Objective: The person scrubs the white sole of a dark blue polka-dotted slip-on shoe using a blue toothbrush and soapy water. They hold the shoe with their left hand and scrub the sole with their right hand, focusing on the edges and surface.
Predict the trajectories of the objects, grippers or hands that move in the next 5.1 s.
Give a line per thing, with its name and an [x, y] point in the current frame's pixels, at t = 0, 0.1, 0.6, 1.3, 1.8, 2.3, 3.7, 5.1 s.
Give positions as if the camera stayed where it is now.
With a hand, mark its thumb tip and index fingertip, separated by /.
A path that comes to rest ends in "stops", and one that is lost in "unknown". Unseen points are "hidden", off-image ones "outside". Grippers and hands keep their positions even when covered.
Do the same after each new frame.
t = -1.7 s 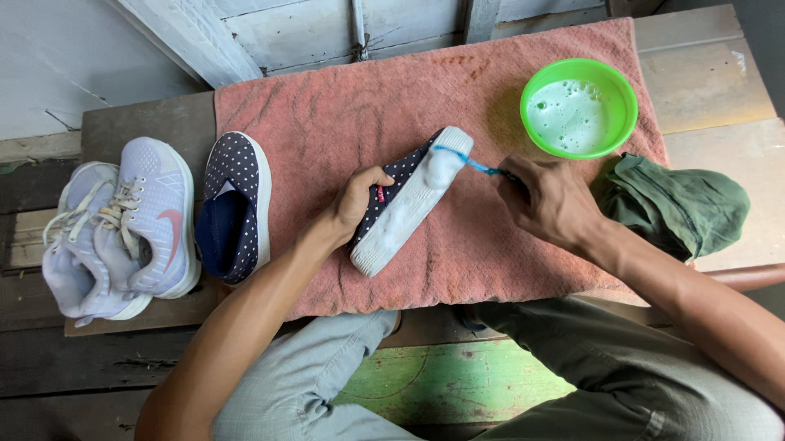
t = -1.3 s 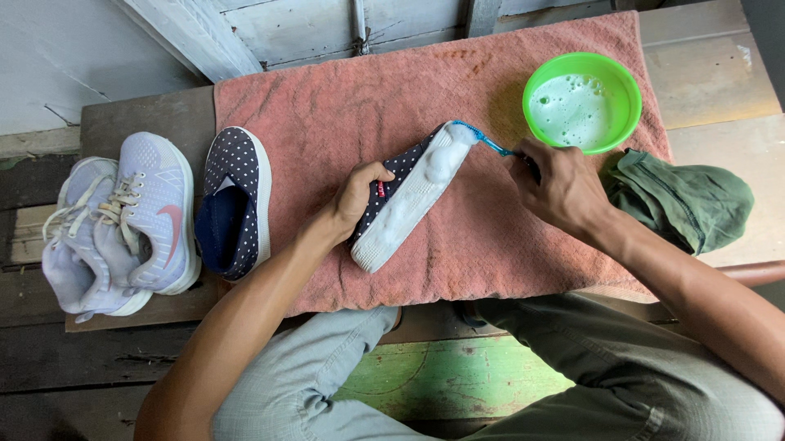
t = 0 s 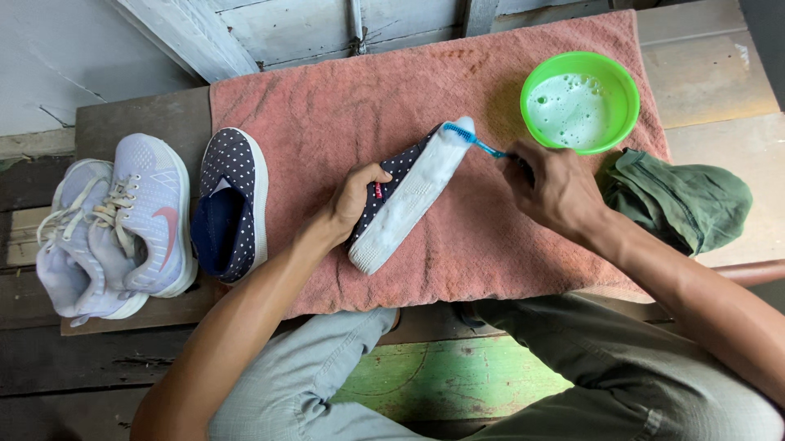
dark blue polka-dot slip-on shoe: [404, 196] [405, 195] [405, 195] [403, 197] [405, 194] [405, 196] [410, 188] [410, 179]
blue toothbrush: [492, 151] [480, 167] [487, 158] [490, 156] [499, 146] [495, 151] [465, 183] [474, 163]
left hand: [396, 181]/[393, 186] [395, 180]/[393, 185] [395, 182]/[395, 185] [393, 182]/[392, 187] [383, 186]/[384, 192] [393, 182]/[389, 191] [399, 174]/[391, 185] [392, 165]/[386, 178]
right hand: [512, 170]/[509, 169] [501, 181]/[497, 183] [507, 175]/[507, 175] [504, 168]/[502, 172] [512, 160]/[514, 170] [508, 162]/[508, 168] [484, 194]/[482, 197] [496, 178]/[495, 174]

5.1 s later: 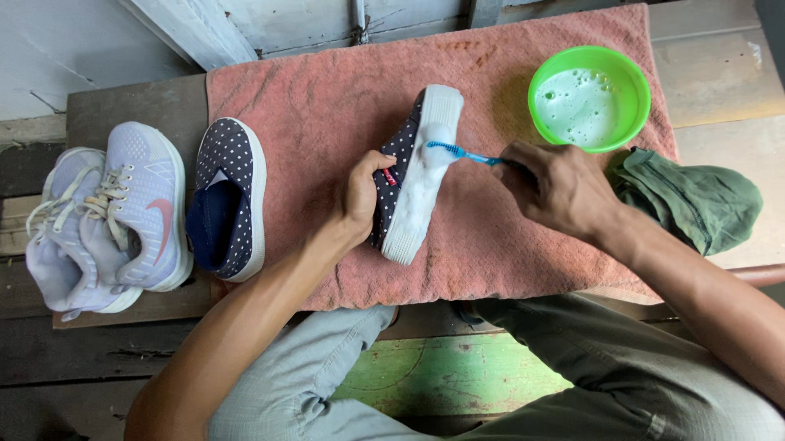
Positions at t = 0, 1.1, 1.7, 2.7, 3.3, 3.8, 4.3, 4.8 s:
dark blue polka-dot slip-on shoe: [415, 174] [415, 173] [415, 172] [412, 159] [407, 160] [411, 152] [404, 124] [406, 119]
blue toothbrush: [482, 159] [474, 177] [466, 202] [471, 193] [459, 216] [470, 192] [476, 139] [467, 149]
left hand: [396, 159]/[390, 173] [398, 158]/[394, 174] [399, 157]/[397, 173] [390, 148]/[399, 159] [390, 153]/[401, 170] [396, 148]/[404, 153] [395, 130]/[396, 153] [385, 128]/[392, 151]
right hand: [504, 175]/[503, 171] [497, 188]/[492, 190] [485, 208]/[482, 215] [489, 200]/[483, 203] [478, 220]/[476, 224] [490, 198]/[495, 198] [500, 148]/[502, 138] [486, 153]/[494, 147]

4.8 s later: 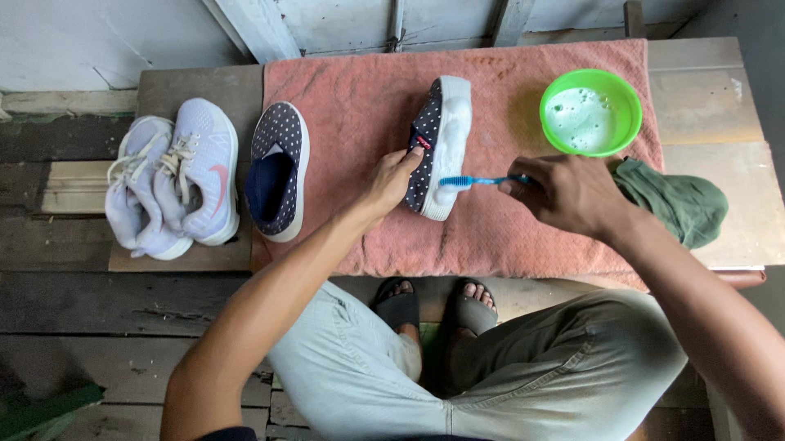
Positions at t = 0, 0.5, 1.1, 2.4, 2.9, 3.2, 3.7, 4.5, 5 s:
dark blue polka-dot slip-on shoe: [439, 147] [439, 187] [441, 184] [440, 213] [432, 212] stops
blue toothbrush: [493, 181] [508, 208] [500, 234] [476, 246] [466, 253] [469, 243] [466, 246] [470, 241] [471, 239]
left hand: [420, 153]/[423, 173] [427, 162]/[432, 187] [415, 165]/[407, 197] [409, 177]/[405, 215] [401, 172]/[389, 209] [398, 179]/[389, 213] [401, 185]/[390, 214] [398, 188]/[391, 211] [399, 189]/[393, 207]
right hand: [510, 186]/[517, 182] [524, 220]/[522, 235] [513, 253]/[502, 265] [488, 264]/[483, 264] [476, 265]/[467, 267] [481, 260]/[476, 258] [477, 262]/[472, 261] [479, 256]/[474, 255] [478, 252]/[476, 252]

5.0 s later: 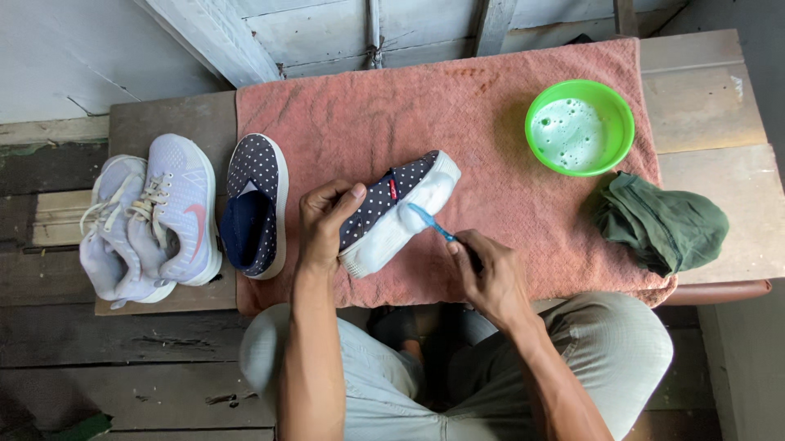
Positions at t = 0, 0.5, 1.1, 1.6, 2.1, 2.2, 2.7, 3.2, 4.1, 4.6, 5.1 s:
dark blue polka-dot slip-on shoe: [396, 211] [374, 222] [368, 221] [366, 218] [363, 221] [364, 219] [363, 218] [365, 217] [377, 226] stops
blue toothbrush: [444, 233] [461, 230] [449, 225] [448, 226] [454, 227] [474, 209] [449, 228] [451, 226] [458, 228] [451, 234] [440, 245]
left hand: [365, 188]/[361, 206] [359, 183]/[351, 194] [344, 189]/[341, 196] [337, 187]/[333, 194] [326, 191]/[322, 198] [328, 193]/[322, 199] [325, 190]/[320, 197] [333, 188]/[328, 196] [355, 191]/[348, 205] stops
right hand: [450, 245]/[449, 245] [469, 246]/[463, 249] [455, 242]/[448, 244] [454, 244]/[446, 246] [460, 243]/[454, 245] [479, 228]/[470, 231] [454, 246]/[448, 247] [457, 242]/[451, 246] [464, 241]/[458, 246] [457, 250]/[451, 255] [446, 259]/[441, 261]

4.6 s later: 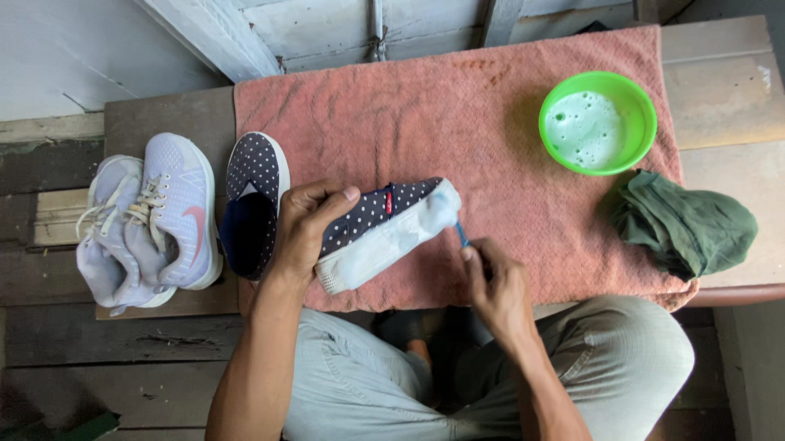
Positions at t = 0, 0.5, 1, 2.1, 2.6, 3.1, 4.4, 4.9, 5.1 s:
blue toothbrush: [462, 236] [451, 248] [454, 245] [448, 257] [451, 245] [460, 236] [472, 231] [457, 244] [443, 258]
left hand: [359, 192]/[354, 208] [362, 193]/[357, 210] [363, 191]/[357, 211] [367, 189]/[357, 214] [367, 191]/[357, 216] [367, 194]/[358, 218] [364, 192]/[357, 213] [365, 191]/[332, 224] [365, 191]/[338, 226]
right hand: [468, 253]/[462, 258] [457, 263]/[451, 264] [459, 260]/[453, 263] [456, 275]/[451, 276] [458, 264]/[455, 261] [465, 255]/[460, 254] [479, 248]/[472, 252] [465, 262]/[463, 266] [450, 275]/[449, 280]

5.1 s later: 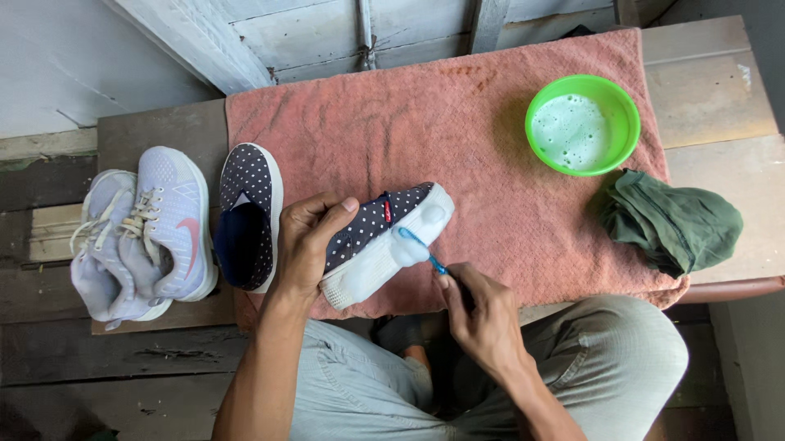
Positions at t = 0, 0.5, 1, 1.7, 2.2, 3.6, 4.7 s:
dark blue polka-dot slip-on shoe: [384, 240] [386, 242] [409, 226] [403, 228] [402, 224] [395, 234] [377, 237]
blue toothbrush: [435, 263] [442, 259] [464, 247] [443, 267] [473, 250] [448, 256] [457, 243]
left hand: [355, 200]/[329, 235] [357, 200]/[341, 234] [392, 184]/[387, 211] [378, 188]/[360, 224] [372, 183]/[361, 220] [370, 193]/[354, 228] [350, 194]/[347, 213]
right hand: [442, 281]/[441, 285] [448, 275]/[449, 287] [470, 265]/[463, 267] [449, 286]/[448, 288] [479, 267]/[475, 272] [455, 274]/[452, 277] [462, 259]/[456, 259]

